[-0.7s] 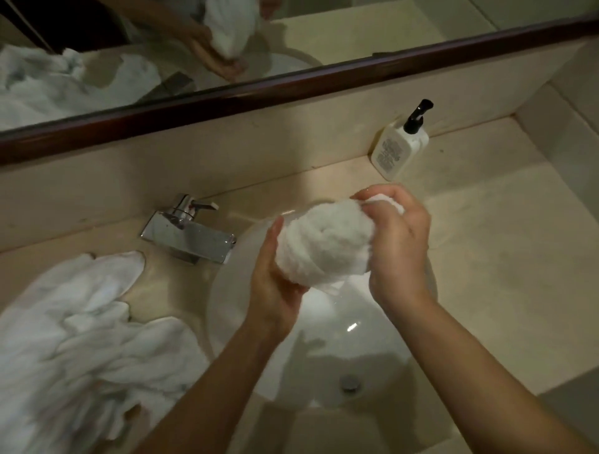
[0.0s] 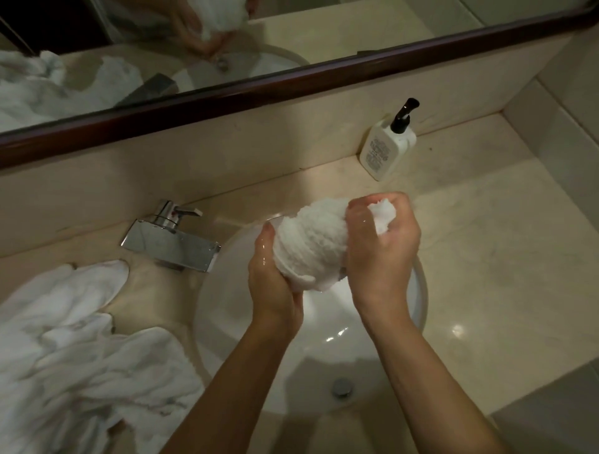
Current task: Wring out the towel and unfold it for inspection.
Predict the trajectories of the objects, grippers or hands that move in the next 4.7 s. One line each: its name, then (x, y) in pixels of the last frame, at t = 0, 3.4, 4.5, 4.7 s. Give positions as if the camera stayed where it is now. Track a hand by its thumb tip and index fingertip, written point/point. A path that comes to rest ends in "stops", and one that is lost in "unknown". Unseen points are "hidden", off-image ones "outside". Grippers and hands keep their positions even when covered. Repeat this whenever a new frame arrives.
white towel with red flower logo: (318, 243) (296, 283) (577, 254) outside
left hand: (274, 224)/(300, 217) (299, 242)/(306, 249) outside/(582, 234) outside/(593, 231)
right hand: (354, 199)/(358, 202) (307, 249)/(305, 263) outside/(595, 224) outside

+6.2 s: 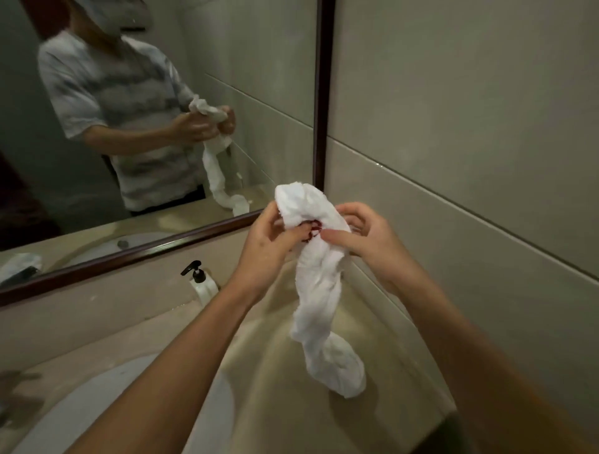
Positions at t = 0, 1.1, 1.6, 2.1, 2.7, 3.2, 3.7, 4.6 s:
white towel with red flower logo: (316, 286) (311, 299) (300, 331) (306, 268) (316, 190) (325, 408) (329, 412) (326, 372)
left hand: (310, 229)/(308, 204) (283, 253)/(255, 247) (293, 321)/(287, 294) (287, 203)/(294, 203) (307, 169)/(296, 156) (294, 389)/(298, 381) (317, 378)/(317, 369) (298, 363)/(279, 378)
right hand: (322, 234)/(330, 216) (355, 232)/(372, 247) (320, 303)/(341, 292) (320, 253)/(342, 244) (365, 157)/(362, 153) (356, 393)/(361, 378) (334, 396)/(341, 377) (362, 391)/(372, 345)

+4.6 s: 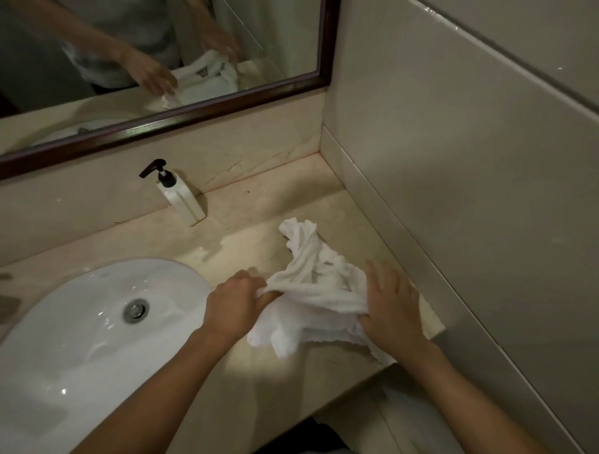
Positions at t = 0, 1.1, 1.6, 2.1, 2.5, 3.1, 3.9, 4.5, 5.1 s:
white towel with red flower logo: (314, 295) (300, 282) (308, 286) (308, 292) (315, 298) (316, 310) (328, 297) (328, 302) (320, 304)
left hand: (282, 287)/(263, 297) (283, 214)/(288, 216) (274, 218)/(283, 223) (267, 214)/(277, 218) (287, 233)/(296, 241) (302, 248)/(304, 246) (290, 216)/(294, 233) (271, 224)/(271, 243) (274, 247)/(274, 253)
right hand: (351, 314)/(368, 270) (299, 240)/(284, 222) (289, 242)/(290, 234) (315, 280)/(316, 277) (309, 242)/(296, 239) (309, 241)/(304, 239) (384, 325)/(403, 307) (397, 299)/(384, 285) (313, 231)/(313, 240)

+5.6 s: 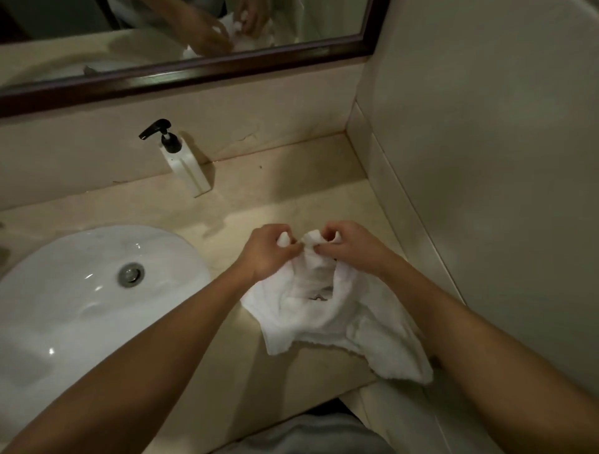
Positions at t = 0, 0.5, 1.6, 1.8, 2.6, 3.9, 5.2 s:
white towel with red flower logo: (332, 309) (342, 275) (344, 314) (340, 298) (328, 299) (325, 293) (343, 255)
left hand: (299, 244)/(287, 251) (316, 178)/(304, 185) (332, 272)/(348, 280) (333, 225)/(348, 215) (373, 234)/(324, 237) (307, 222)/(332, 220) (245, 132)/(263, 166)
right hand: (315, 249)/(322, 247) (360, 215)/(363, 194) (352, 268)/(335, 217) (349, 239)/(349, 234) (339, 249)/(357, 253) (353, 243)/(348, 242) (445, 159)/(434, 154)

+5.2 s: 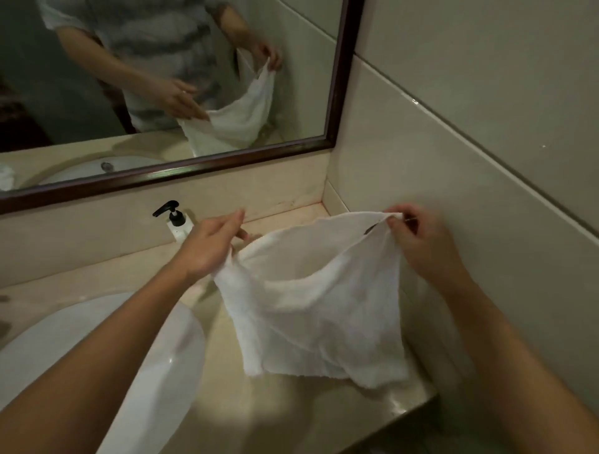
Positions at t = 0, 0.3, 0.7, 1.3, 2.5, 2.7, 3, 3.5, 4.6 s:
white towel with red flower logo: (323, 300) (302, 277) (292, 276) (261, 278) (275, 286) (264, 285) (258, 279) (300, 320) (310, 323)
left hand: (241, 207)/(254, 231) (176, 188)/(205, 223) (141, 187)/(164, 224) (136, 235)/(152, 225) (170, 276)/(176, 262) (167, 275)/(160, 273) (152, 218)/(144, 222) (206, 304)/(206, 311) (291, 290)/(308, 278)
right hand: (391, 218)/(382, 215) (404, 191)/(395, 191) (418, 172)/(411, 168) (387, 213)/(387, 187) (377, 192)/(372, 193) (368, 193)/(366, 193) (389, 190)/(395, 195) (360, 263)/(374, 267) (367, 322)/(365, 331)

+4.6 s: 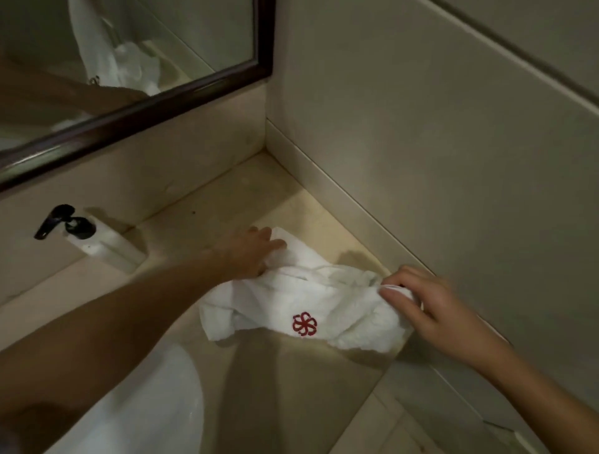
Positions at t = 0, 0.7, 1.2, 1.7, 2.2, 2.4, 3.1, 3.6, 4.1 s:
white towel with red flower logo: (309, 300) (317, 271) (302, 286) (284, 299) (293, 246) (316, 191) (285, 300) (389, 380) (349, 367)
left hand: (268, 265)/(282, 245) (202, 185)/(203, 189) (139, 221)/(145, 232) (107, 267)/(82, 273) (19, 90)/(23, 159) outside outside (127, 103)/(95, 26) unknown
right hand: (385, 289)/(380, 295) (466, 238)/(450, 241) (477, 200)/(465, 209) (474, 180)/(467, 197) (531, 77)/(508, 100) outside (541, 98)/(526, 136) unknown

